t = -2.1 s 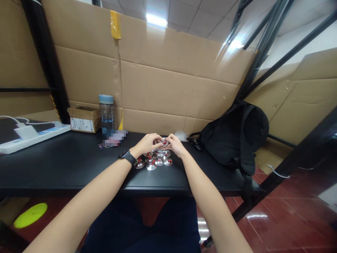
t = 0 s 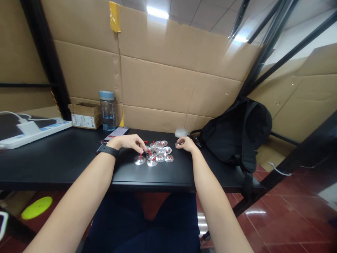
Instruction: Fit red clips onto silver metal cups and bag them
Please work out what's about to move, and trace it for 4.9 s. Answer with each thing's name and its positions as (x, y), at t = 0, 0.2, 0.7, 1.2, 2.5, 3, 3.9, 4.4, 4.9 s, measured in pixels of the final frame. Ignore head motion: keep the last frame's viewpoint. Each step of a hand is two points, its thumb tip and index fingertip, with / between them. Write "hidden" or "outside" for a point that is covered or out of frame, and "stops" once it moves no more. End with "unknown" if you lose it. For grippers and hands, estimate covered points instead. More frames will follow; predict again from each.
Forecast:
silver metal cup: (140, 160) (139, 161) (141, 158) (159, 142) (158, 139) (175, 138) (178, 145) (178, 145) hidden
red clip: (141, 157) (140, 156) (141, 153) hidden (160, 139) (147, 137) (143, 141) hidden hidden
left hand: (142, 153)/(145, 151) (139, 158)/(143, 155) (141, 154)/(140, 155) (159, 140)/(158, 140) (156, 140)/(156, 142) (144, 138)/(143, 139) (140, 140)/(141, 141) (138, 141)/(143, 139) (148, 151)/(151, 151)
right hand: (176, 148)/(177, 144) (176, 148)/(176, 145) (174, 142)/(173, 138) (156, 148)/(157, 141) (159, 143)/(163, 134) (171, 141)/(174, 137) (177, 148)/(177, 144) (176, 148)/(176, 143) (176, 146)/(177, 141)

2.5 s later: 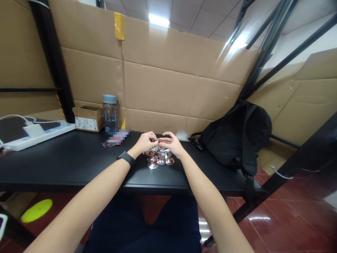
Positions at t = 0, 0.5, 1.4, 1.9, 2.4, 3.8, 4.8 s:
silver metal cup: (160, 141) (176, 140) (179, 147) (179, 147) hidden hidden hidden
silver metal cup: hidden hidden (150, 154) (150, 154) (151, 154) (166, 137) (179, 146)
red clip: (161, 141) (148, 139) (145, 143) hidden hidden hidden hidden
red clip: hidden hidden hidden hidden (151, 154) (153, 137) hidden
left hand: (157, 142)/(157, 144) (145, 140)/(145, 142) (141, 142)/(142, 143) (139, 143)/(144, 141) (150, 154)/(152, 153) (150, 137)/(148, 138) (146, 152)/(148, 149)
right hand: (160, 145)/(164, 136) (172, 143)/(175, 139) (178, 150)/(178, 146) (177, 150)/(177, 145) (177, 148)/(178, 143) (164, 143)/(166, 134) (178, 150)/(178, 145)

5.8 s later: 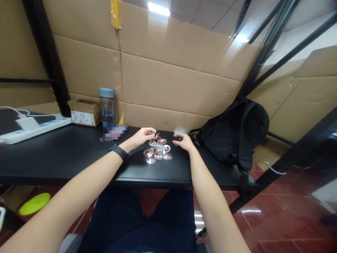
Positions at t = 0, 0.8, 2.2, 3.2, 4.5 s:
silver metal cup: (157, 135) (165, 134) (177, 144) stops
silver metal cup: (148, 153) (148, 153) (149, 153) (157, 142) (158, 136)
red clip: hidden hidden (148, 151) (156, 142) (160, 137)
left hand: (157, 138)/(156, 136) (152, 135)/(151, 134) (145, 156)/(150, 152) (153, 137)/(152, 137) (156, 137)/(156, 137)
right hand: (172, 143)/(173, 137) (162, 140)/(164, 132) (175, 147)/(177, 143) (151, 146)/(153, 143) (156, 143)/(156, 131)

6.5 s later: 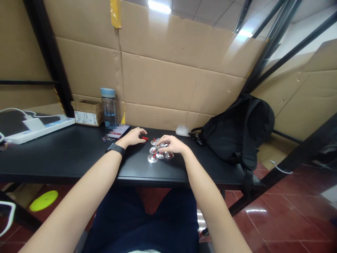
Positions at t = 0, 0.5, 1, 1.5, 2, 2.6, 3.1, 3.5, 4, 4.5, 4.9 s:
silver metal cup: (152, 159) (152, 158) (161, 137) (160, 138) (160, 136) (179, 141) (179, 142) hidden hidden hidden hidden
red clip: (154, 156) (154, 156) (164, 139) (160, 139) (160, 137) (143, 137) (143, 138) hidden hidden hidden hidden
left hand: (146, 141)/(146, 135) (149, 139)/(150, 136) (157, 140)/(158, 139) (159, 140)/(160, 140) (160, 139)/(159, 135) (143, 138)/(141, 134) (143, 140)/(142, 136) (143, 136)/(142, 136) stops
right hand: (159, 151)/(156, 145) (154, 156)/(152, 155) (163, 136)/(164, 137) (161, 141)/(162, 139) (160, 142)/(163, 135) (177, 142)/(179, 139) (177, 145)/(177, 141) (176, 143)/(177, 141) (170, 155)/(170, 153) (172, 152)/(168, 150) (169, 147)/(167, 143)

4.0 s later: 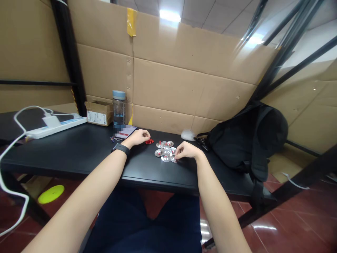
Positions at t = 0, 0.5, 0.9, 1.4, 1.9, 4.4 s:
silver metal cup: (173, 150) (173, 150) (173, 149) (173, 141) (167, 139) (184, 146)
red clip: hidden hidden hidden (176, 142) (168, 141) hidden
left hand: (149, 138)/(149, 139) (150, 139)/(149, 139) (150, 139)/(149, 139) (165, 143)/(166, 141) (166, 140)/(168, 141) unknown
right hand: (175, 158)/(175, 157) (176, 156)/(173, 153) (174, 151)/(171, 146) (175, 140)/(175, 136) (165, 144)/(166, 135) (160, 146)/(158, 148)

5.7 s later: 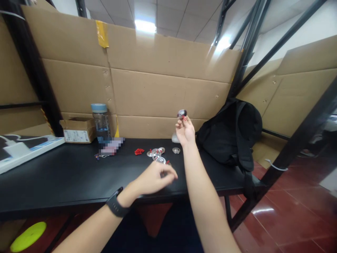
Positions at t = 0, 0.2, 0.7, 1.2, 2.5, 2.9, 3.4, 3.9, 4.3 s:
silver metal cup: (182, 114) (160, 129) (158, 139) (155, 143) (177, 149) (177, 150) hidden hidden hidden
silver metal cup: (168, 166) (168, 166) (168, 166) (168, 166) (168, 166) (168, 166) (168, 166) (170, 164) (157, 147)
red clip: (183, 118) (163, 132) (159, 140) hidden (139, 151) hidden hidden hidden hidden
red clip: hidden (168, 163) (168, 163) (168, 163) (168, 163) (168, 163) (168, 163) (171, 160) (160, 147)
left hand: (173, 173)/(178, 176) (157, 135)/(158, 133) (161, 141)/(160, 141) (157, 145)/(157, 146) (138, 150)/(139, 149) (149, 150)/(152, 149) (150, 150)/(154, 148) (150, 150)/(153, 147) (157, 149)/(158, 148)
right hand: (183, 119)/(185, 118) (163, 131)/(164, 126) (158, 139)/(158, 136) (157, 143)/(156, 141) (174, 152)/(175, 148) (175, 152)/(176, 150) (164, 154)/(163, 152) (171, 162)/(170, 160) (160, 147)/(163, 146)

